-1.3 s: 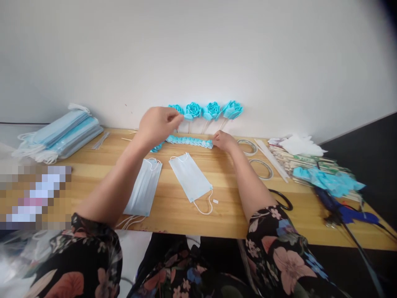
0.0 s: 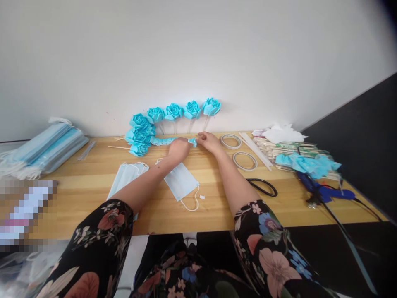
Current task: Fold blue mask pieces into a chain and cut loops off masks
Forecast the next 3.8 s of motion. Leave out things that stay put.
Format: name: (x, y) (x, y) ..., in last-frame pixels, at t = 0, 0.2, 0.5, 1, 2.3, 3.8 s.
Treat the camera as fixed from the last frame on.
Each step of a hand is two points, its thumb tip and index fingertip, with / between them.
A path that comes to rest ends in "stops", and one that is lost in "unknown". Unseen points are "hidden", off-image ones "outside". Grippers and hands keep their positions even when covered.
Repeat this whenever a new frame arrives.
long chain of folded blue petals: (174, 141) (174, 141) (174, 141) (169, 143) (185, 144) (183, 144)
left hand: (188, 146)/(189, 147) (188, 147)/(190, 148) (189, 145)/(190, 146) (188, 144)/(188, 143) (174, 138)/(178, 136) (197, 152)/(201, 153)
right hand: (196, 140)/(197, 135) (197, 141)/(197, 136) (205, 133)/(202, 132) (199, 123)/(196, 126) (205, 141)/(203, 142) (214, 136)/(208, 133)

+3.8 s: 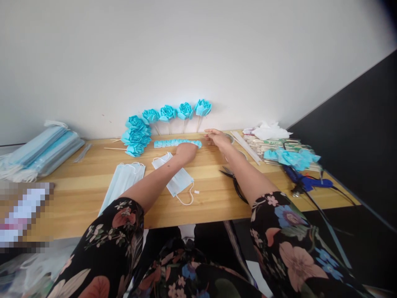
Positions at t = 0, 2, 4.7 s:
single light blue face mask: (174, 175) (132, 181) hidden
small stack of blue face masks: (124, 186) (141, 177) (94, 173)
short chain of folded blue petals: (290, 157) (290, 157) (361, 142)
left hand: (192, 150)/(195, 151) (117, 169)/(128, 165) (143, 170)/(148, 163)
right hand: (207, 135)/(202, 132) (141, 166)/(146, 157) (385, 122)/(353, 120)

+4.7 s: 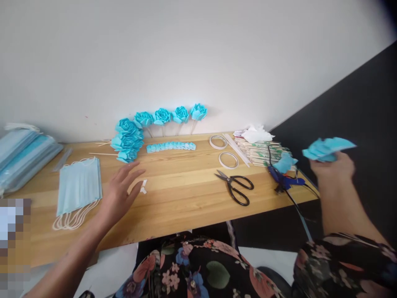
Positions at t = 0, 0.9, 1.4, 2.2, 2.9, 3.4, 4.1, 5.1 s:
short chain of folded blue petals: (328, 149) (172, 173) (175, 174) (178, 172) stops
left hand: (141, 181)/(145, 172) (179, 166)/(184, 171) (176, 173)/(180, 176) (175, 169)/(179, 173) (174, 166)/(172, 166) (179, 174)/(175, 175) (174, 173)/(172, 177) (178, 173)/(176, 174)
right hand: (346, 135)/(324, 131) (185, 180)/(178, 170) (189, 178)/(184, 164) (200, 197)/(195, 186) (185, 177)/(181, 172) (182, 179)/(180, 175) (186, 173)/(186, 175) (185, 173)/(184, 176)

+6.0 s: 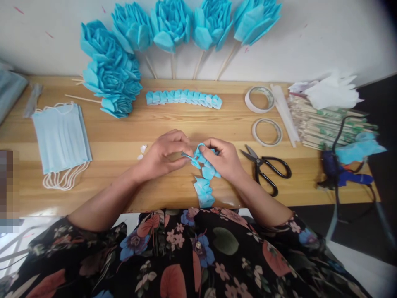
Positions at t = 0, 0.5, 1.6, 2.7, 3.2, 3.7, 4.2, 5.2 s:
folded blue petal piece: hidden (192, 156) (191, 165) (178, 134) (184, 145) (190, 145) (189, 145) (190, 140)
left hand: (192, 158)/(193, 159) (191, 156)/(190, 155) (192, 164)/(191, 165) (180, 134)/(177, 120) (183, 144)/(190, 134) (182, 145)/(192, 134) (184, 144)/(191, 130) (185, 143)/(174, 150)
right hand: (199, 147)/(201, 154) (205, 146)/(203, 160) (199, 161)/(203, 164) (196, 161)/(192, 163) (189, 155)/(188, 129) (190, 158)/(187, 127) (199, 148)/(193, 135) (199, 130)/(191, 126)

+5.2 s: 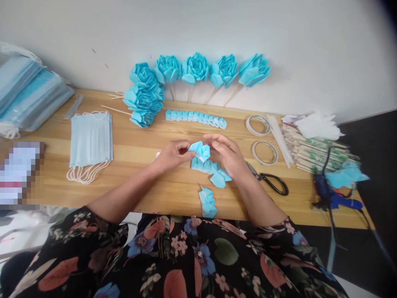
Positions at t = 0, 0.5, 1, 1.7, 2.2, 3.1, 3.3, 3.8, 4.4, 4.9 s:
folded blue petal piece: (200, 151) (202, 153) (242, 125) (234, 126) (231, 126) (229, 127) (231, 127) (228, 128) (229, 127) hidden
left hand: (196, 153)/(186, 158) (198, 155)/(190, 159) (206, 149)/(210, 148) (211, 130)/(211, 134) (211, 130)/(211, 134) (214, 131)/(213, 136) (214, 131)/(213, 136) (215, 131)/(215, 134) (215, 130)/(211, 134) (212, 128)/(213, 130)
right hand: (209, 142)/(202, 139) (203, 148)/(201, 141) (248, 120)/(246, 115) (235, 122)/(233, 117) (233, 123)/(231, 118) (233, 124)/(229, 119) (241, 122)/(233, 116) (236, 126)/(224, 125) (287, 139)/(271, 135) (236, 216)/(234, 205)

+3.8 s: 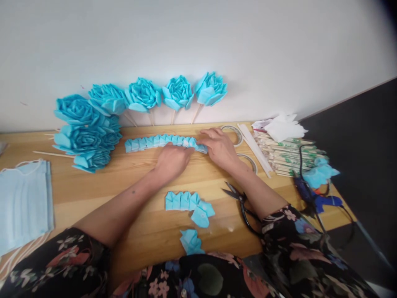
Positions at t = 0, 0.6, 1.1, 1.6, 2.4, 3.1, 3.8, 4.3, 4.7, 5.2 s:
long chain of folded blue petals: (166, 141) (166, 141) (162, 140) (154, 142) stops
small cluster of folded blue petals: (191, 242) (191, 242) (191, 242) (182, 256) stops
roll of white tape: (245, 165) (245, 165) (245, 165) (245, 165) (245, 165) (227, 161) (232, 186) (221, 238) (204, 217) (186, 206)
left hand: (187, 154)/(189, 155) (186, 153)/(185, 156) (184, 152)/(186, 151) (172, 155)/(176, 151) (174, 155)/(180, 147) (208, 177)/(213, 176) (220, 207)/(226, 204) (208, 259)/(205, 247) (189, 224)/(179, 221) (171, 213)/(161, 209)
right hand: (208, 143)/(196, 144) (259, 158)/(244, 154) (225, 265)/(221, 249) (199, 268)/(189, 244) (250, 182)/(244, 178) (227, 183)/(216, 175) (233, 206)/(235, 170) (225, 246)/(211, 205) (256, 218)/(249, 197) (248, 211)/(248, 196)

